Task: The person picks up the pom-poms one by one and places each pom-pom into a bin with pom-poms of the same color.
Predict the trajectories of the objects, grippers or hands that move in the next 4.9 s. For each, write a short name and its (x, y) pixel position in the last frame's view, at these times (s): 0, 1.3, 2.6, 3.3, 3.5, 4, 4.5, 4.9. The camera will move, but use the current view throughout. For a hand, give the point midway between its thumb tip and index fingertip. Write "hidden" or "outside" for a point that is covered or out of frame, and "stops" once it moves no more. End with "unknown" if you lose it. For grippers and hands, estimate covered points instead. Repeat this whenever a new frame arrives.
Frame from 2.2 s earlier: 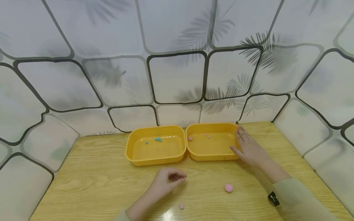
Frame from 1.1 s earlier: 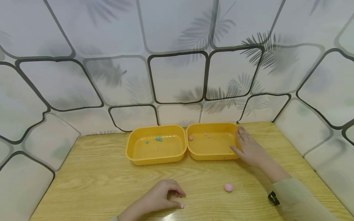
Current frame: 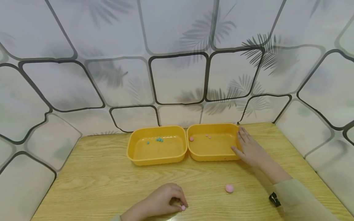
small pink pom-pom: (183, 208) (191, 183) (201, 152) (203, 137) (204, 135) (203, 135) (203, 134) (211, 138)
left hand: (187, 208) (192, 183) (202, 152) (205, 136) stops

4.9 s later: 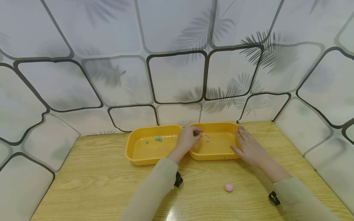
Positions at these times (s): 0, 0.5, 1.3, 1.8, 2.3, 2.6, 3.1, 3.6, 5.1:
left hand: (202, 134) (202, 133) (205, 144) (211, 153) (220, 165) (224, 170) (228, 178) (231, 185) (230, 183)

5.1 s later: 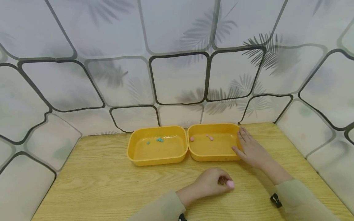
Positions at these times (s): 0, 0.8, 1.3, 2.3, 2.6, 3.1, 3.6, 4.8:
large pink pom-pom: (230, 184) (228, 166) (221, 151) (212, 139) (212, 139) (210, 139) (209, 143) (214, 144)
left hand: (232, 185) (229, 166) (222, 151) (213, 139) (212, 139) (211, 139) (208, 138) unknown

